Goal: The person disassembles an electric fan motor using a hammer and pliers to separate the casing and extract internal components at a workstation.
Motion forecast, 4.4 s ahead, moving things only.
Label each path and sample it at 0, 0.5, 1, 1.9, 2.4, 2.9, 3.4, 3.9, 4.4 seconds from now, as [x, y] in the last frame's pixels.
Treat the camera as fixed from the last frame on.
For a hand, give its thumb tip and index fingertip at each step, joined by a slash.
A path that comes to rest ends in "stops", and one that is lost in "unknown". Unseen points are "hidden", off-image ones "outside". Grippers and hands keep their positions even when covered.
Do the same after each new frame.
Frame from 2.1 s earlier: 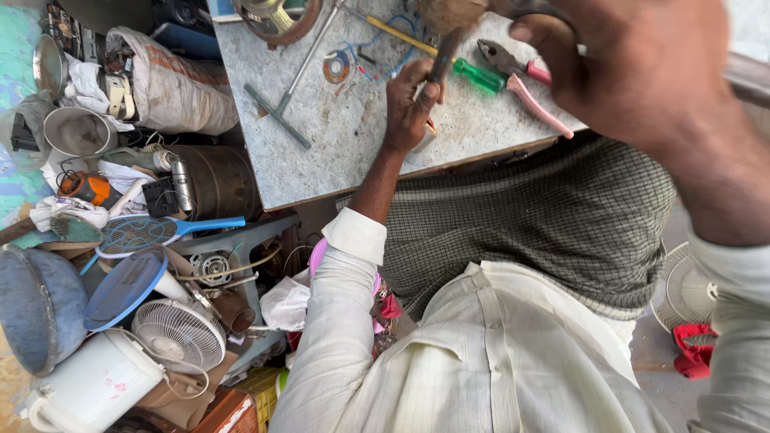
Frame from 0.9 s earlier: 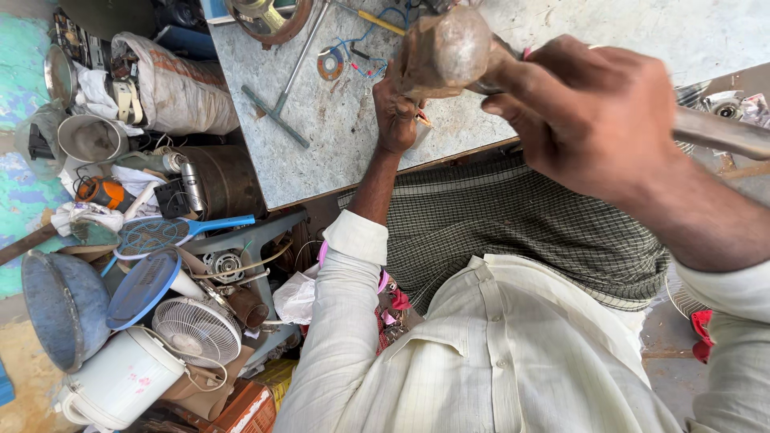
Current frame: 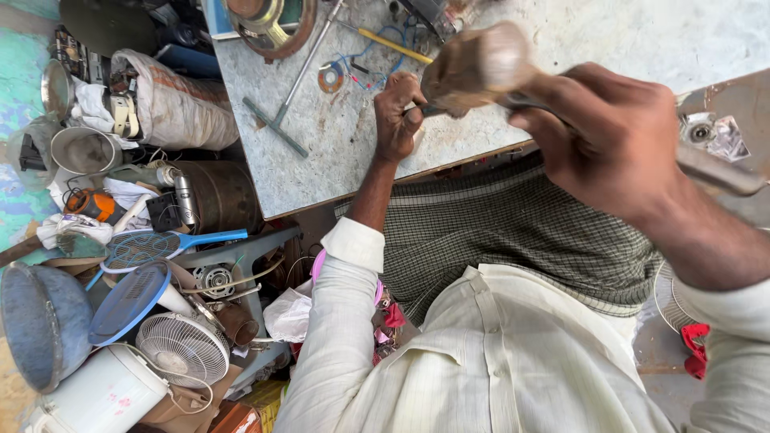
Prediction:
heavy metal-handled hammer: [559, 106] [570, 77] [577, 172] [563, 222] [560, 216] [562, 214] [563, 211] [575, 212] [648, 74]
steel chisel with blue mark: [426, 108] [411, 66] [374, 73] [392, 104] [397, 84] [406, 75] [430, 79] [449, 81] [454, 83]
left hand: [416, 102]/[418, 99] [402, 90]/[422, 75] [422, 116]/[387, 120] [406, 142]/[393, 118] [401, 111]/[418, 115] [423, 97]/[426, 99] [449, 96]/[443, 82] [466, 112]/[450, 69] [465, 106]/[454, 84]
right hand: [530, 107]/[529, 85] [552, 98]/[556, 91] [579, 186]/[582, 167] [573, 229]/[560, 221] [568, 221]/[557, 216] [570, 219]/[558, 213] [571, 215]/[559, 206] [589, 222]/[576, 208] [640, 105]/[641, 51]

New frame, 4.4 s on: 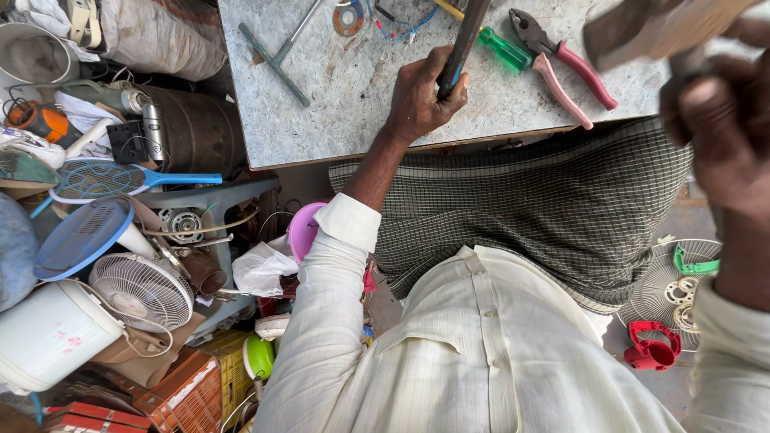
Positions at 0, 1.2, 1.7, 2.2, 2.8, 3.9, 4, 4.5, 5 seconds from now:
heavy metal-handled hammer: [686, 60] hidden hidden hidden [759, 93] [660, 23] [659, 17] [731, 5] [731, 5]
steel chisel with blue mark: [462, 48] [474, 50] [464, 41] [497, 55] [474, 35] [395, 52] [389, 57] [399, 66] [399, 66]
copper winding coil: [457, 94] [457, 94] [457, 94] [457, 94] [457, 94] [457, 94] [457, 94] [457, 94] [445, 106]
left hand: [470, 77]/[462, 50] [477, 86]/[473, 51] [477, 65]/[472, 23] [488, 93]/[483, 56] [471, 58]/[467, 34] [387, 86]/[366, 64] [387, 87]/[366, 66] [432, 134]/[430, 67] [476, 112]/[421, 88]

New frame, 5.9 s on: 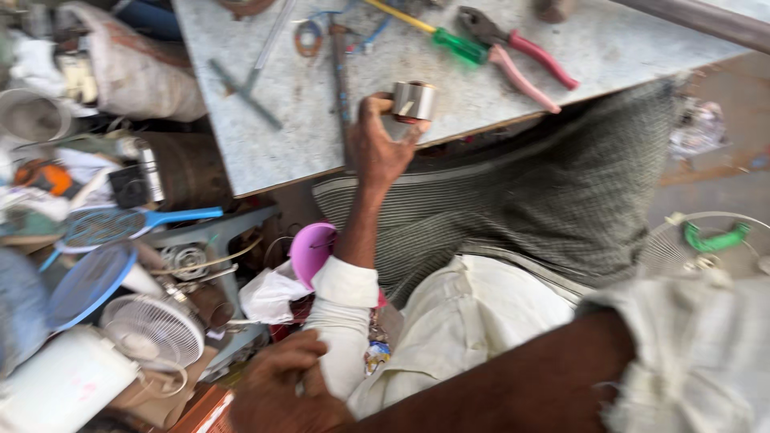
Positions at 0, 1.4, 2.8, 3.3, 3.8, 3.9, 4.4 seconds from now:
heavy metal-handled hammer: [674, 12] [674, 12] [674, 12] [659, 19] outside outside [525, 31]
steel chisel with blue mark: [340, 91] [273, 99] [348, 90] [329, 95] [361, 92] [360, 97] [354, 119]
steel motor stator core: [413, 101] [395, 103] [418, 127] hidden hidden hidden hidden
left hand: [430, 122]/[391, 100] [337, 106]/[344, 91] [419, 105]/[413, 84] [420, 108]/[375, 77] [423, 114]/[419, 86] [419, 120]/[415, 80] [416, 123]/[397, 86]
right hand: [375, 326]/[372, 312] [406, 138]/[418, 84] [414, 140]/[429, 96] [605, 46]/[624, 20] [582, 32]/[601, 30] [591, 21]/[597, 25] [433, 114]/[475, 76]

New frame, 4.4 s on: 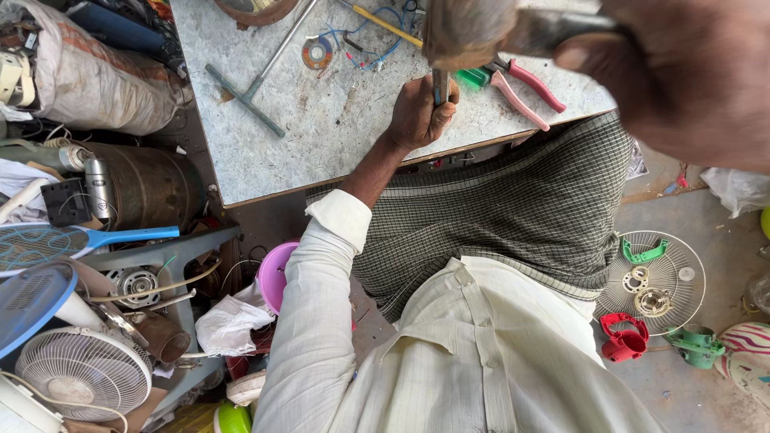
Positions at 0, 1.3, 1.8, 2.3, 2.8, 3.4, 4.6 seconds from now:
heavy metal-handled hammer: [547, 32] [671, 77] [661, 95] [596, 86] [692, 100] [657, 100] [674, 89]
steel chisel with blue mark: [440, 82] [444, 81] [457, 91] [455, 109] [406, 69] [413, 90] [461, 84]
left hand: [454, 110]/[434, 76] [456, 118]/[451, 98] [459, 120]/[448, 104] [467, 117]/[454, 104] [433, 103]/[445, 93] [437, 118]/[442, 105] [473, 107]/[480, 94]
right hand: [549, 62]/[580, 33] [646, 108]/[633, 69] [630, 127]/[621, 87] [599, 115]/[550, 73] [676, 140]/[669, 95] [619, 134]/[619, 92] [644, 115]/[636, 73]

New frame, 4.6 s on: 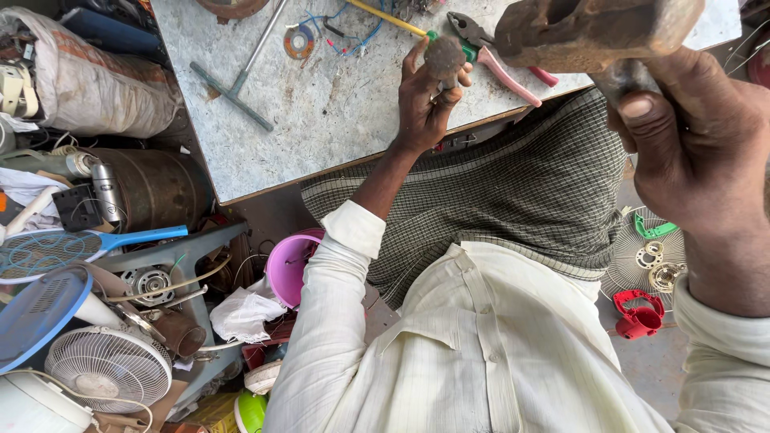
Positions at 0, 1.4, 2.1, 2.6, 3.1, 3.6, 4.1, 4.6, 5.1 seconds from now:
heavy metal-handled hammer: [623, 78] [631, 16] outside stops
steel chisel with blue mark: [443, 72] [373, 75] [353, 75] stops
steel motor stator core: [435, 88] [435, 88] [442, 90] [438, 87] [434, 72] [430, 57] stops
copper winding coil: [445, 99] [445, 99] [469, 84] [485, 86] [496, 88] [432, 128] [401, 150] [496, 19] outside
left hand: [457, 95]/[465, 81] [362, 109]/[347, 94] [436, 130]/[452, 53] [447, 124]/[451, 54] [473, 123]/[449, 50] [454, 130]/[459, 111] [456, 138]/[456, 117] outside outside
right hand: [624, 98]/[615, 53] [607, 18]/[622, 6] [452, 111]/[451, 93] [482, 115]/[476, 108] [511, 89]/[504, 86] [493, 134]/[489, 77] [482, 137]/[472, 121] [538, 29]/[550, 18] [546, 8]/outside

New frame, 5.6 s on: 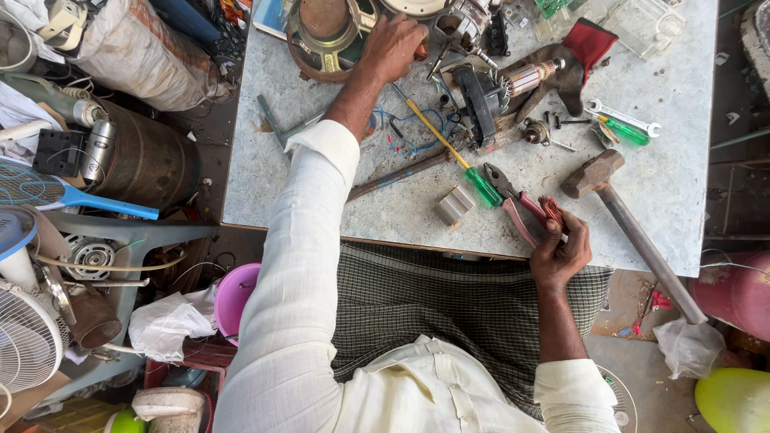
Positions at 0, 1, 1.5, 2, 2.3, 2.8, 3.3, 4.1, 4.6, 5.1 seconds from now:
copper winding coil: [551, 215] [427, 170] [407, 168] [405, 186] [391, 191] [419, 194] [434, 184] stops
copper wire bundle: [420, 51] [409, 161] [398, 168] [402, 185] [390, 188] [414, 191] [426, 182] stops
left hand: [406, 51]/[419, 38] [414, 161]/[415, 140] [412, 176]/[405, 146] [388, 176]/[407, 158] [373, 185]/[401, 149] [394, 194]/[416, 186] [392, 163]/[429, 150] [417, 164]/[419, 180] [417, 165]/[421, 181] [378, 154]/[431, 156]
right hand: [554, 217]/[561, 213] [445, 170]/[440, 167] [423, 182]/[428, 175] [441, 166]/[439, 158] [414, 192]/[407, 182] [414, 213]/[420, 193] [447, 185]/[445, 176] [428, 193]/[438, 173] [428, 190]/[435, 180] [457, 164]/[448, 177]

